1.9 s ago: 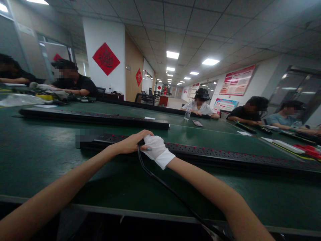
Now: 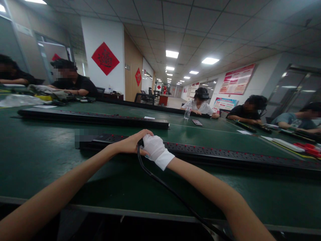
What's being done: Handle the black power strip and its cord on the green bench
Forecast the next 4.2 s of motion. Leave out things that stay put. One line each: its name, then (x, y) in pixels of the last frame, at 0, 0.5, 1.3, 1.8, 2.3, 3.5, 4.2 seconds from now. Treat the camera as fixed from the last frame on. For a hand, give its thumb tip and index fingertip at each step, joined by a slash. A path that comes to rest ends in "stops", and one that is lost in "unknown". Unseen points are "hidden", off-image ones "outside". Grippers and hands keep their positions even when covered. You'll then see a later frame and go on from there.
black power cord with plug: (159, 179) (158, 180) (158, 180) (158, 180) (164, 169) (153, 166) (146, 180)
left hand: (148, 155)/(154, 135) (148, 153)/(154, 135) (149, 153)/(154, 135) (148, 153)/(154, 135) (149, 143)/(152, 132) (137, 133)/(142, 127) (133, 147)/(143, 132)
right hand: (143, 145)/(145, 138) (142, 147)/(145, 139) (141, 147)/(145, 138) (141, 147)/(144, 137) (142, 142)/(144, 135) (130, 135)/(132, 134) (132, 144)/(131, 134)

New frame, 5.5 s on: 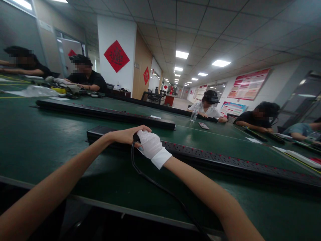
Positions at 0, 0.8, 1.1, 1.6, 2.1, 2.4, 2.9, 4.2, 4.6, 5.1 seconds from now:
black power cord with plug: (151, 180) (150, 181) (151, 182) (151, 180) (150, 179) (149, 179) (148, 178) (150, 177) (149, 176) (149, 169)
left hand: (141, 146)/(150, 132) (143, 147)/(150, 129) (142, 147)/(150, 128) (141, 147)/(150, 129) (142, 146)/(149, 130) (142, 146)/(149, 130) (142, 146)/(149, 131) (143, 147)/(150, 126) (142, 145)/(150, 126) (141, 136)/(147, 120)
right hand: (139, 143)/(140, 132) (139, 141)/(139, 132) (139, 140)/(140, 132) (138, 141)/(139, 133) (139, 141)/(140, 132) (138, 141)/(140, 132) (140, 142)/(140, 132) (141, 140)/(142, 132) (140, 138)/(140, 131) (137, 127)/(141, 125)

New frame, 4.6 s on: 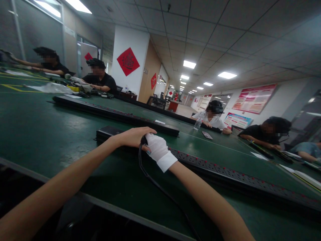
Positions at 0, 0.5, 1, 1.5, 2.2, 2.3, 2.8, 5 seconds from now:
black power cord with plug: (153, 182) (154, 175) (157, 167) (153, 168) (144, 175) (145, 175) (144, 178) (144, 184)
left hand: (149, 150)/(158, 132) (149, 141)/(156, 126) (134, 136)/(141, 119) (125, 133)/(133, 129) (129, 131)/(135, 130) (128, 131)/(135, 131) (128, 130)/(136, 128) (131, 132)/(137, 131)
right hand: (147, 143)/(148, 136) (146, 131)/(149, 130) (132, 130)/(137, 131) (133, 130)/(138, 131) (132, 135)/(136, 133) (131, 135)/(135, 133) (133, 134)/(135, 129) (133, 140)/(136, 134)

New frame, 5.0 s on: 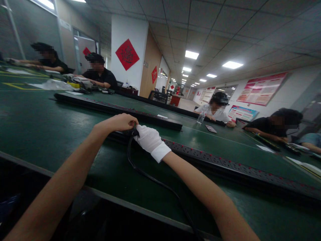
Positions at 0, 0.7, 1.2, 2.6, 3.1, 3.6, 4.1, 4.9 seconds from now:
left hand: (132, 126)/(139, 125) (132, 127)/(134, 127) (132, 124)/(135, 123) (141, 125)/(143, 126) (143, 123)/(141, 124) unknown
right hand: (135, 135)/(138, 128) (135, 134)/(137, 127) (136, 135)/(136, 124) (135, 134)/(136, 128) (135, 134)/(136, 121) (135, 134)/(137, 118) (135, 132)/(144, 116) (135, 132)/(144, 120)

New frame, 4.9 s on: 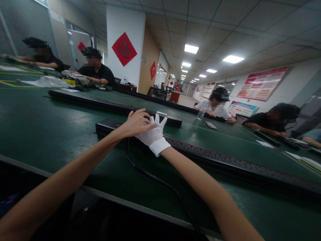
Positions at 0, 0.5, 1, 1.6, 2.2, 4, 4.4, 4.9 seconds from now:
left hand: (155, 125)/(150, 128) (143, 115)/(144, 115) unknown
right hand: (134, 129)/(143, 117) (131, 132)/(139, 122) (134, 133)/(131, 116) (134, 133)/(132, 117) (133, 134)/(131, 119) (134, 135)/(132, 118) (134, 135)/(131, 118) (134, 135)/(132, 115)

